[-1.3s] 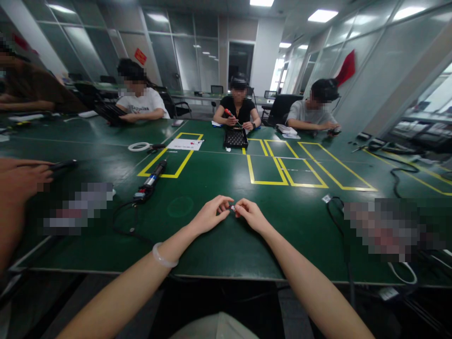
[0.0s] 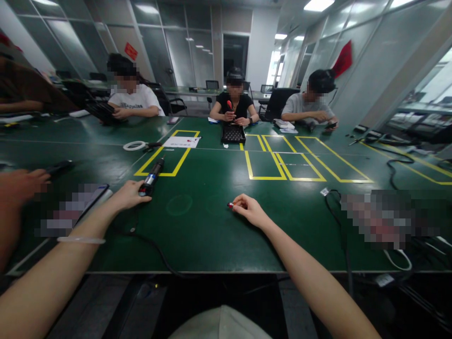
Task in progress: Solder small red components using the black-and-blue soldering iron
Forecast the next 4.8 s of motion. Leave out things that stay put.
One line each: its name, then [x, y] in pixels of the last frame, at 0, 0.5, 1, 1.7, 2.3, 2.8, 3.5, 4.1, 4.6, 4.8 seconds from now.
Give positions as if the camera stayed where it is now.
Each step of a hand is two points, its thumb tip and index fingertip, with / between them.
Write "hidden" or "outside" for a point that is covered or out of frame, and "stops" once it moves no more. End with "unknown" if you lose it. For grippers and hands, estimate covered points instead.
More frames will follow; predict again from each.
black-and-blue soldering iron: [151, 177] [187, 182] [230, 189] [230, 189] [228, 189] [186, 183] [152, 176] [147, 181] stops
small red component: [230, 205] [229, 207] [232, 204] [230, 206] [202, 203] [179, 201] [146, 193] [200, 194] [232, 207] [231, 207]
left hand: [153, 194]/[146, 185] [191, 203]/[184, 189] [230, 212]/[226, 196] [231, 211]/[226, 193] [228, 208]/[222, 191] [184, 202]/[177, 188] [148, 196]/[143, 187] [199, 190]/[200, 191] [232, 203]/[237, 200] [230, 200]/[236, 198]

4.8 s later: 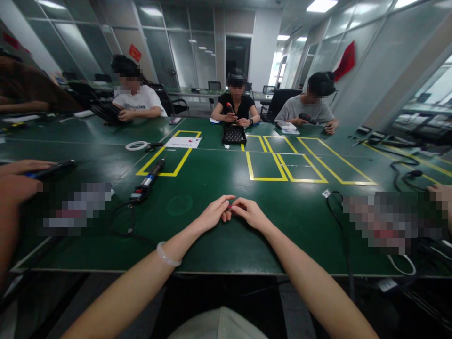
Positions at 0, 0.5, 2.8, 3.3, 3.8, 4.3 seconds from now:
black-and-blue soldering iron: [148, 181] [148, 181] hidden [185, 183] [226, 189] [226, 190]

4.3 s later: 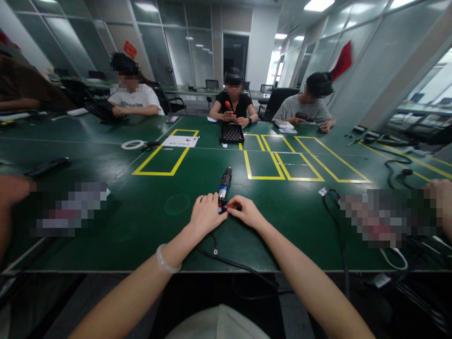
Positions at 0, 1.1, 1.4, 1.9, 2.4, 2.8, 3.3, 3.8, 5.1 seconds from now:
black-and-blue soldering iron: [224, 188] [228, 187] [207, 185] [153, 177] [147, 171] [142, 174] stops
small red component: [228, 207] [219, 206] [197, 205] [145, 192] [142, 187] [179, 194] [231, 205] stops
left hand: [227, 211]/[220, 198] [224, 208]/[219, 191] [203, 206]/[198, 189] [150, 193]/[143, 180] [144, 189]/[136, 184] [166, 182]/[161, 182] [232, 204]/[236, 195] [231, 209]/[234, 200] [228, 201]/[228, 206]

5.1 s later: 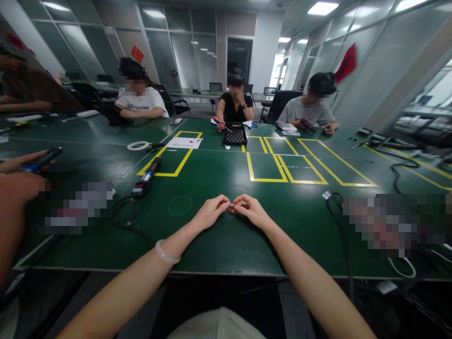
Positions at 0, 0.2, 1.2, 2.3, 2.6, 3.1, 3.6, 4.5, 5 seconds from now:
black-and-blue soldering iron: [148, 176] [148, 176] [148, 176] [179, 181] [184, 182] [228, 191] [229, 191] [228, 189] [193, 185]
small red component: [232, 206] [231, 206] [232, 207] [231, 208] [230, 208] [232, 206] [232, 206] [225, 207] [188, 201]

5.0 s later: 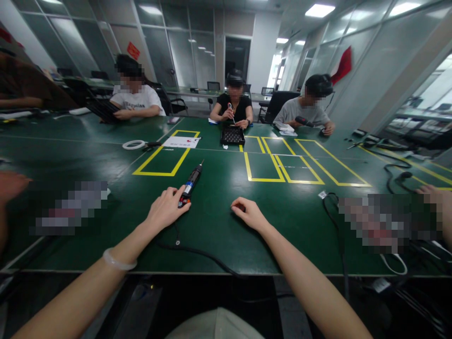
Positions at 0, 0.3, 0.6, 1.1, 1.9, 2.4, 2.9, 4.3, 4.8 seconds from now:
black-and-blue soldering iron: [190, 185] [163, 178] [154, 176] stops
small red component: [185, 201] [157, 194] [149, 189] [152, 185] [229, 209] stops
left hand: [189, 203]/[185, 187] [163, 194]/[157, 181] [154, 191]/[147, 179] [154, 185]/[150, 182] [230, 202]/[233, 199] [230, 209]/[233, 204] [230, 207]/[231, 207] [216, 198]/[218, 186] [156, 195]/[150, 180]

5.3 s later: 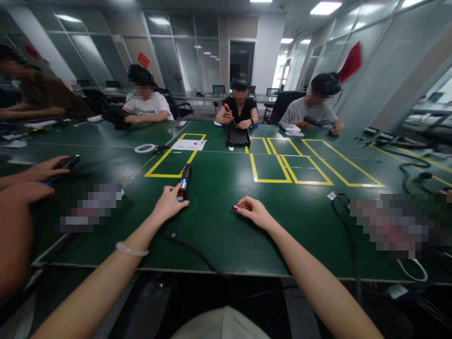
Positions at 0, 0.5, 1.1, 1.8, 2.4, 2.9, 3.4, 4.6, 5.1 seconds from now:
black-and-blue soldering iron: [184, 183] [232, 191] [236, 191] [237, 191] [236, 190] [210, 186] [176, 179] [170, 179] [170, 179]
small red component: [234, 208] [238, 207] [240, 206] [237, 208] [234, 207] [205, 201] [171, 193] [234, 200] [235, 208]
left hand: [188, 201]/[181, 184] [231, 214]/[230, 193] [236, 214]/[235, 193] [238, 212]/[235, 193] [237, 208]/[233, 192] [210, 202]/[204, 188] [177, 191]/[171, 181] [235, 200]/[237, 198] [237, 205]/[240, 196]

